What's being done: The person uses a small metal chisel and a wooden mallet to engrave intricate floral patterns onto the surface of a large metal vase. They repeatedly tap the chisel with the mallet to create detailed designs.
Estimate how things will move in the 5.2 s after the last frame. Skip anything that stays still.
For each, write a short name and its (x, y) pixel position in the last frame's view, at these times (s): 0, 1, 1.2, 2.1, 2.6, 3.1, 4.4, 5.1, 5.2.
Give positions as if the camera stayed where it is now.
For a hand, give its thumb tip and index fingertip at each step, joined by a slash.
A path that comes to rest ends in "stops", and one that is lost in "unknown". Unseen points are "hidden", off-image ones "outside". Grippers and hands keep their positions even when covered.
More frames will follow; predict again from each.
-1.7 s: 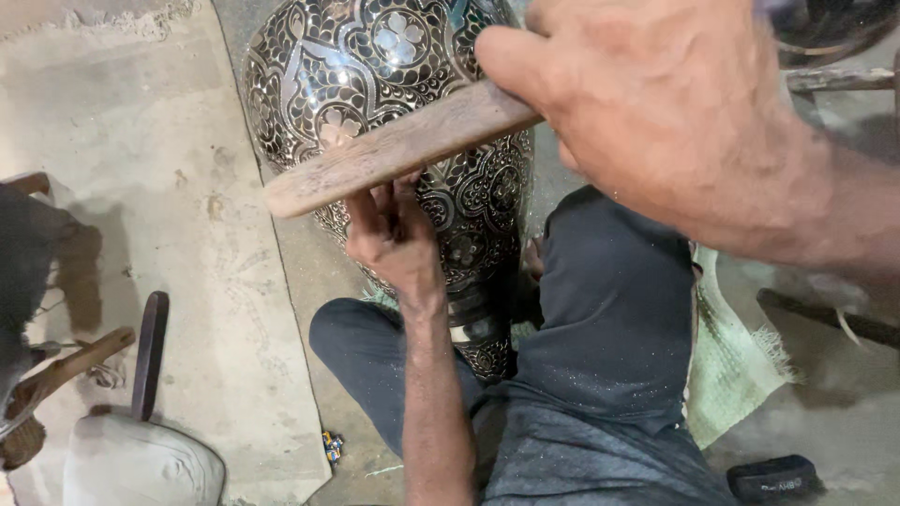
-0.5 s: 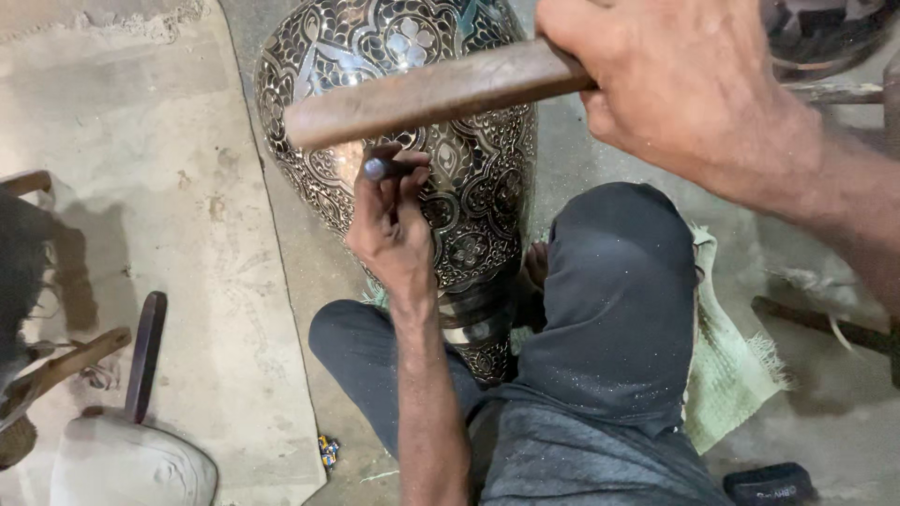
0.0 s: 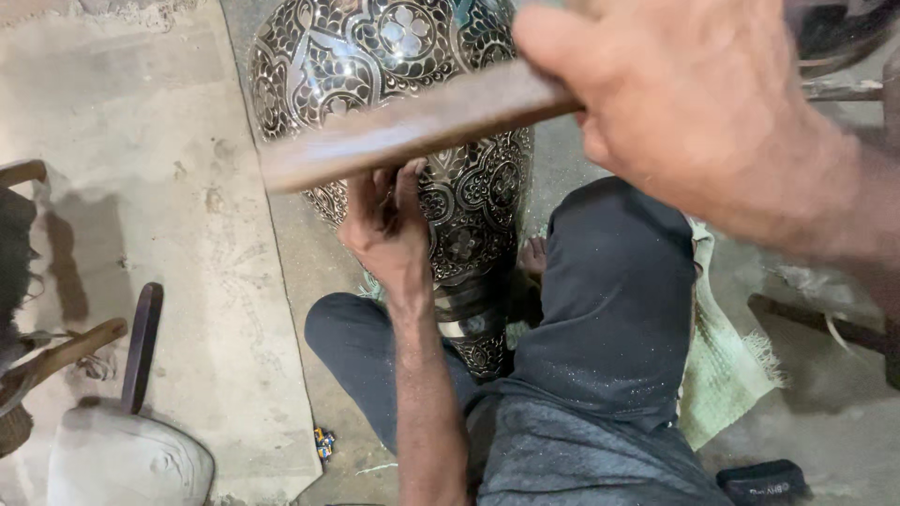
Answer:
wooden mallet stick: (464, 110) (435, 129) (424, 139) (454, 118) (471, 83) (423, 181) (416, 166) (390, 172) (451, 127)
small dark metal chisel: hidden hidden hidden hidden (392, 184) (411, 228) hidden hidden (382, 193)
left hand: (402, 165)/(380, 148) (396, 183)/(368, 171) (398, 181)/(370, 168) (401, 183)/(367, 161) (411, 183)/(388, 167) (411, 192)/(395, 180) (411, 191)/(392, 173) (414, 189)/(383, 171) (398, 192)/(356, 180)
right hand: (568, 77)/(566, 60) (507, 83)/(515, 74) (501, 80)/(500, 70) (541, 94)/(510, 61) (585, 77)/(567, 53) (507, 113)/(516, 100) (519, 107)/(495, 91) (535, 115)/(509, 76) (549, 97)/(528, 68)

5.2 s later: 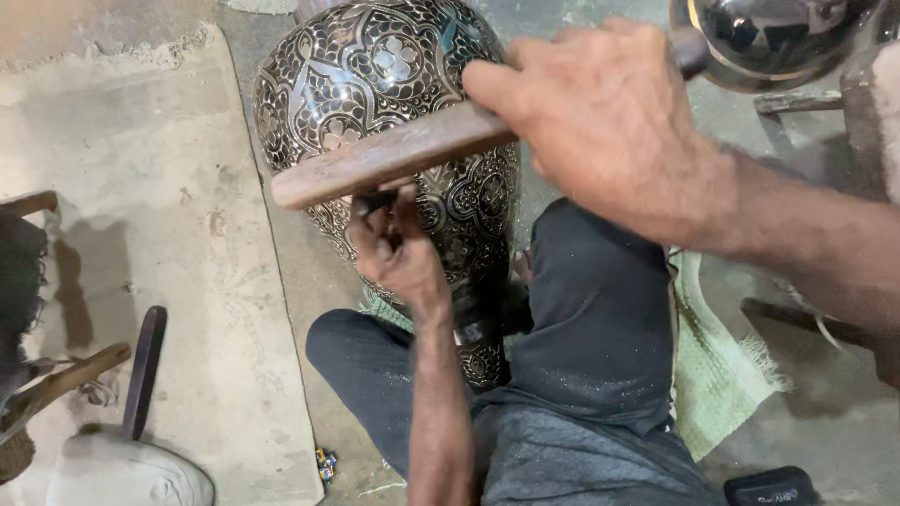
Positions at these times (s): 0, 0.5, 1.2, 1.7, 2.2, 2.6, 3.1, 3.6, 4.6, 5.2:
wooden mallet stick: (436, 138) (539, 120) (545, 122) (521, 118) (504, 93) (522, 71) (487, 111) (494, 119) (548, 116) (552, 114)
small dark metal chisel: (374, 201) (300, 123) (420, 133) (408, 137) (421, 134) (429, 140) (430, 143) (425, 146) (429, 157) (431, 164)
left hand: (390, 201)/(350, 189) (329, 155)/(290, 106) (401, 161)/(417, 107) (400, 166)/(407, 115) (403, 163)/(412, 118) (408, 168)/(418, 126) (398, 168)/(421, 127) (398, 165)/(421, 129) (405, 181)/(425, 141) (406, 179)/(431, 146)
right hand: (523, 112)/(503, 86) (555, 209)/(571, 149) (553, 187)/(562, 134) (549, 192)/(545, 120) (546, 164)/(533, 83) (552, 162)/(533, 84) (546, 152)/(528, 96) (565, 153)/(539, 81) (540, 190)/(543, 132) (543, 194)/(544, 142)

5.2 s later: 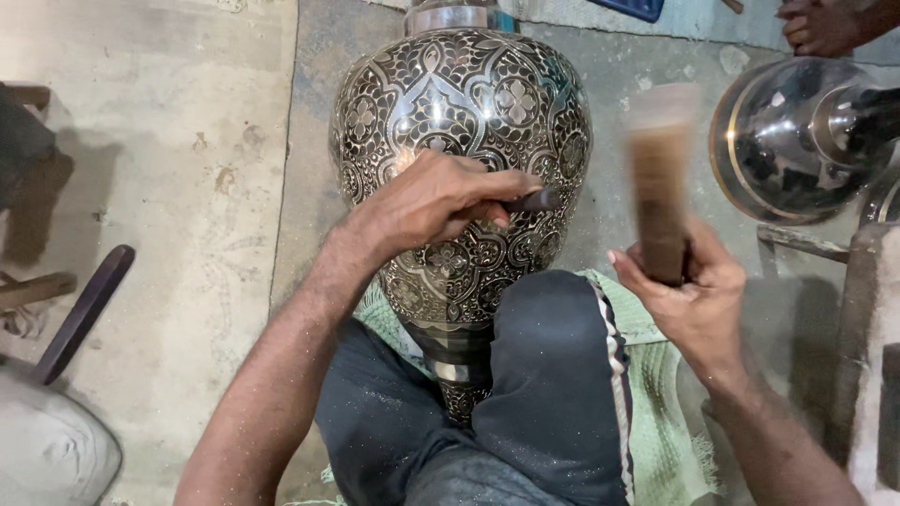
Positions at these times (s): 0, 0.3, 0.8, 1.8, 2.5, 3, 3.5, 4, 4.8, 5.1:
wooden mallet stick: (661, 197) (617, 209) (787, 185) (622, 179) (709, 150) (602, 146) (577, 175) (616, 144) (571, 175) (608, 132)
small dark metal chisel: (530, 201) (529, 204) (539, 193) (502, 174) (510, 177) (504, 187) (501, 194) (501, 190) (500, 198) (494, 192)
left hand: (496, 205)/(539, 186) (492, 212)/(539, 192) (499, 209)/(546, 181) (480, 191)/(499, 154) (479, 193)/(505, 158) (475, 195)/(500, 164) (480, 195)/(501, 170) (478, 198)/(498, 175) (467, 205)/(496, 182) (471, 206)/(497, 173)
right hand: (625, 263)/(643, 218) (623, 258)/(645, 214) (651, 247)/(693, 207) (660, 245)/(674, 219) (664, 202)/(681, 180) (662, 194)/(674, 173) (656, 196)/(662, 178) (654, 191)/(662, 180) (662, 184)/(658, 166) (660, 174)/(671, 158)

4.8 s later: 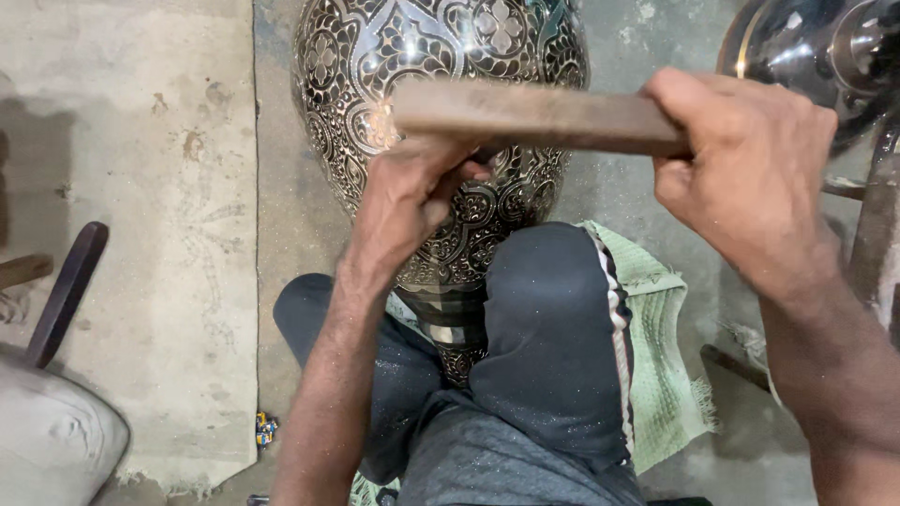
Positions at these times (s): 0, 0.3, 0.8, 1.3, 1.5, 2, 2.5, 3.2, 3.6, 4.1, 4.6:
wooden mallet stick: (562, 119) (603, 65) (598, 112) (613, 117) (621, 90) (672, 51) (679, 52) (656, 88) (635, 89) (645, 73) (622, 99)
small dark metal chisel: (485, 152) (479, 145) (427, 118) (538, 125) (539, 122) (539, 122) (540, 122) (545, 123) (523, 115) (535, 104) (288, 174)
left hand: (450, 162)/(480, 134) (454, 163)/(479, 123) (446, 137)/(439, 96) (512, 147)/(538, 102) (515, 149)/(544, 98) (508, 149)/(543, 102) (502, 140)/(544, 107) (502, 146)/(543, 105) (500, 140)/(536, 93) (500, 131)/(536, 78) (329, 196)/(297, 171)
right hand: (666, 123)/(661, 101) (664, 110)/(676, 90) (681, 155)/(689, 124) (676, 156)/(687, 131) (670, 142)/(685, 119) (700, 118)/(707, 99) (705, 111)/(713, 82) (712, 121)/(720, 94) (707, 133)/(710, 98) (713, 108)/(734, 80) (666, 161)/(672, 129)

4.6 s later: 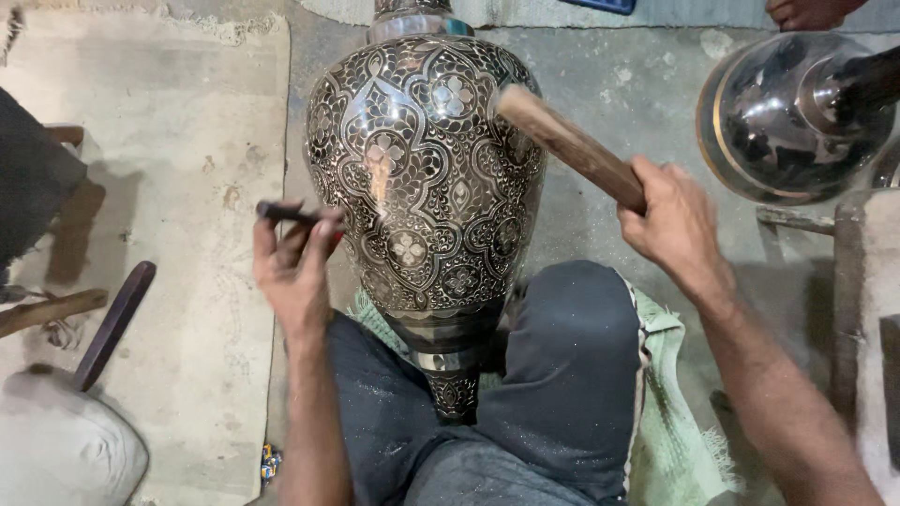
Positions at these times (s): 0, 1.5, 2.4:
wooden mallet stick: (581, 153) (576, 140) (568, 91)
small dark metal chisel: (292, 215) (473, 114) (477, 121)
left hand: (325, 233)/(301, 213) (461, 139)/(471, 93) (465, 150)/(477, 107)
right hand: (625, 204)/(627, 177) (609, 189)/(598, 122) (615, 144)/(605, 73)

